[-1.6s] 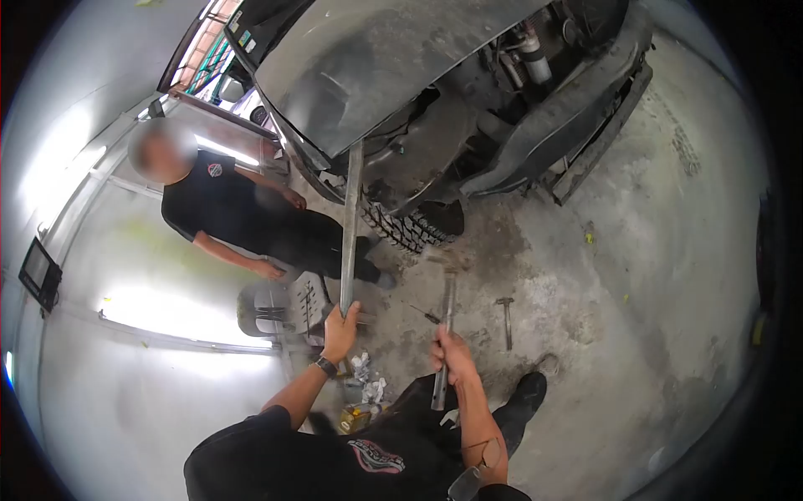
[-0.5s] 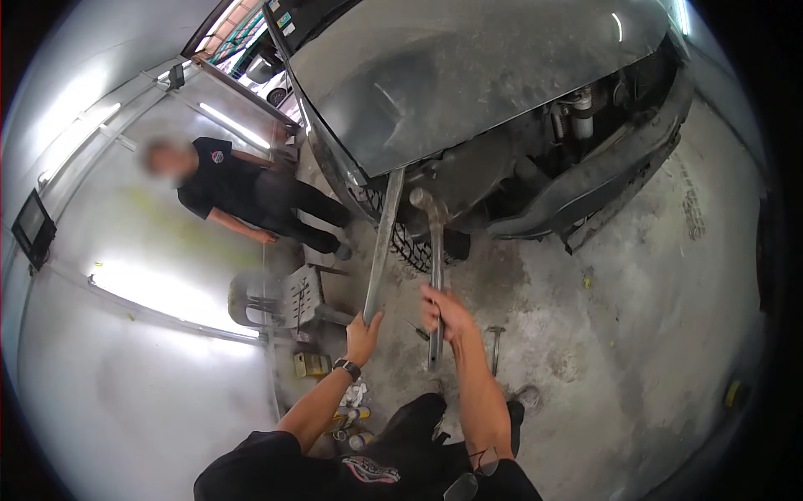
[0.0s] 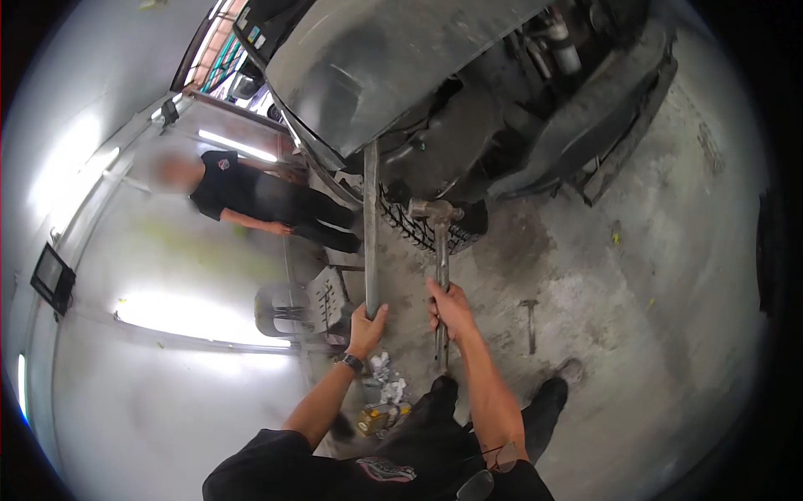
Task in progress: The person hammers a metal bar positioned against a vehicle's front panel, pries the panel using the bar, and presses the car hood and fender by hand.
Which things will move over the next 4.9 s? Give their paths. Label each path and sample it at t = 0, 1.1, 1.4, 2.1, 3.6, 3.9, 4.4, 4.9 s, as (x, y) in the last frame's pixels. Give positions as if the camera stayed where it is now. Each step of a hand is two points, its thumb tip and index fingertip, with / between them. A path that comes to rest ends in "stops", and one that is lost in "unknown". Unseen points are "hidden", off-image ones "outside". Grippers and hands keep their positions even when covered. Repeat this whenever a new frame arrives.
long flat metal bar: (370, 228) (358, 220) (356, 215) (364, 211) (375, 221) (370, 226) (353, 220) (352, 222)
large ball-peen hammer with metal handle: (443, 276) (408, 273) (411, 265) (426, 240) (424, 231) (427, 238) (449, 238) (460, 250)
left hand: (385, 305)/(380, 316) (357, 295)/(355, 307) (354, 284)/(350, 294) (367, 284)/(365, 292) (365, 283)/(358, 291) stops
right hand: (428, 279)/(436, 293) (390, 278)/(396, 291) (394, 274)/(398, 283) (409, 249)/(413, 262) (415, 244)/(423, 255) (418, 245)/(426, 258) (445, 245)/(452, 263) (460, 239)/(457, 261)

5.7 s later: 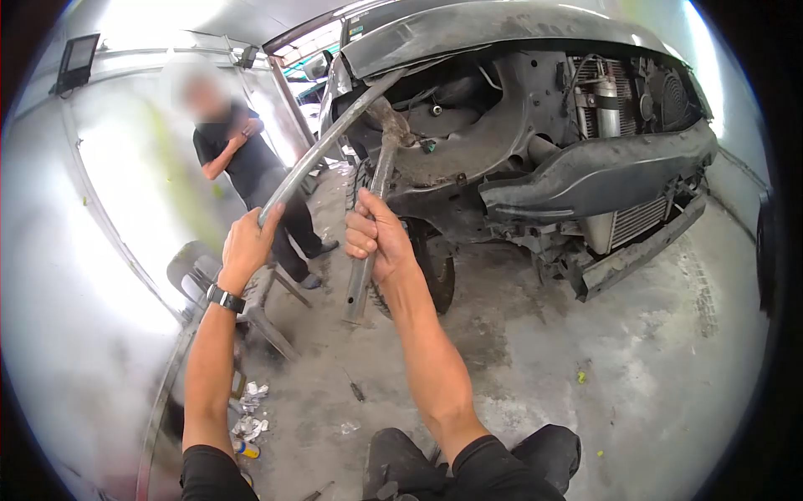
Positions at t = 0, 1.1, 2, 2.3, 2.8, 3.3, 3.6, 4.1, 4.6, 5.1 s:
long flat metal bar: (320, 147) (315, 146) (308, 154) (309, 152) (300, 160) (302, 157) (306, 153) (310, 153) stops
large ball-peen hammer with metal handle: (374, 200) (378, 191) (441, 297) (468, 408) (494, 455) (473, 437) (478, 444) (477, 439) stops
right hand: (366, 189)/(367, 210) (368, 184)/(373, 205) (429, 320)/(445, 337) (457, 414)/(470, 422) (478, 455)/(483, 461) (485, 444)/(494, 443) (481, 441)/(492, 435) (474, 439)/(487, 431) stops

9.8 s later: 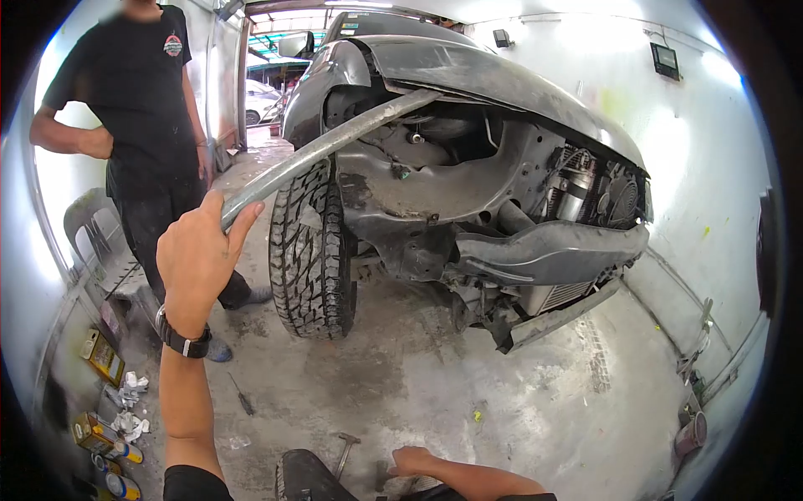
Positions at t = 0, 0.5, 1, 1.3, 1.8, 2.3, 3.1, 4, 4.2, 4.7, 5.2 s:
long flat metal bar: (321, 147) (323, 146) (332, 142) (336, 138) (334, 139) (334, 139) (324, 153) (330, 174) (314, 191) (322, 202) (340, 220)
left hand: (257, 206)/(215, 219) (255, 205)/(215, 224) (256, 206)/(214, 222) (256, 206)/(216, 223) (254, 207)/(216, 221) (254, 207)/(217, 222) (234, 238)/(202, 249) (262, 264)/(241, 285) (264, 261)/(265, 288) (261, 302)/(254, 334) (305, 320)/(295, 343)
right hand: (391, 472)/(403, 464) (392, 473)/(400, 464) (399, 469)/(401, 464) (401, 469)/(400, 464) (392, 473)/(402, 464) (400, 469)/(401, 464) (398, 470)/(400, 463) (410, 466)/(408, 462) (407, 469)/(407, 462) stops

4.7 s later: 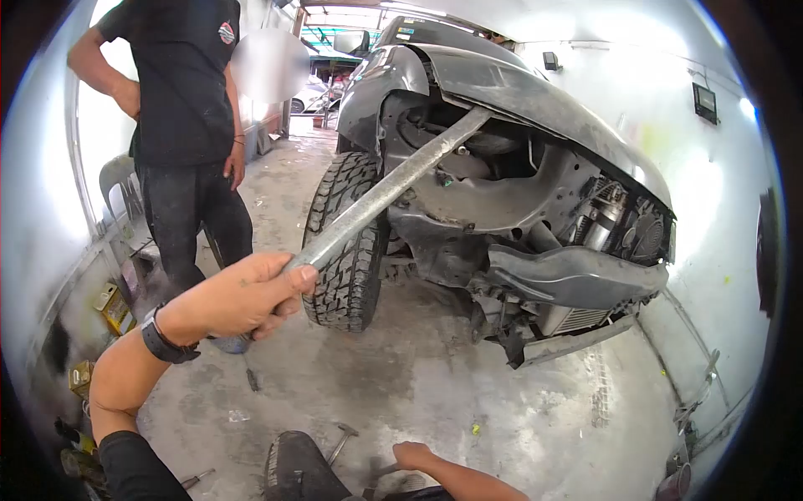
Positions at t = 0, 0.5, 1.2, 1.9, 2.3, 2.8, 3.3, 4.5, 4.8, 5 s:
long flat metal bar: (383, 192) (395, 211) (404, 210) (397, 207) (402, 210) (369, 182) (365, 178) (363, 182) (362, 183) (378, 180)
left hand: (312, 272)/(298, 301) (349, 295)/(334, 316) (355, 305)/(339, 324) (352, 298)/(335, 319) (358, 311)/(343, 324) (308, 259)/(300, 283) (309, 259)/(288, 270) unknown

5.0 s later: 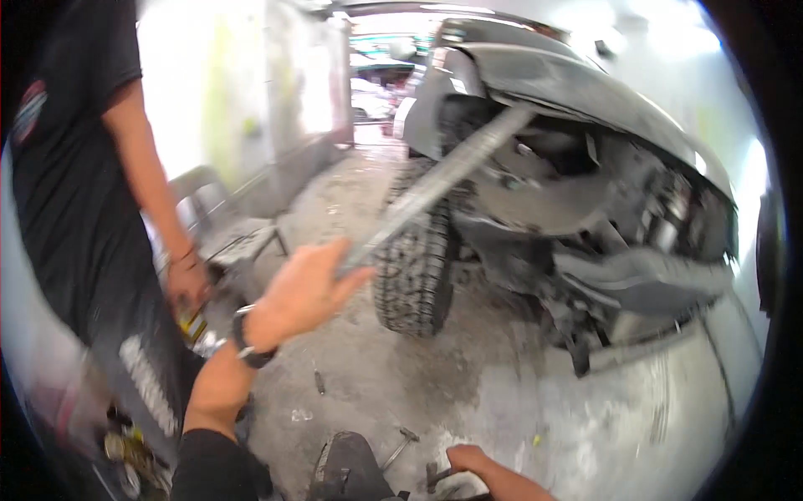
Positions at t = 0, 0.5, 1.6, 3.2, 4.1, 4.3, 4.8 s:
long flat metal bar: (433, 185) (416, 155) (401, 124) hidden (343, 114) (336, 111) (356, 129)
large ball-peen hammer with metal handle: (443, 473) (441, 474) (447, 472) hidden (413, 472) (400, 466) (376, 440)
left hand: (367, 269)/(341, 259) (338, 219)/(311, 217) (316, 168)/(289, 167) unknown
right hand: (449, 469)/(451, 462) (452, 470)/(451, 464) (469, 472)/(467, 467) unknown

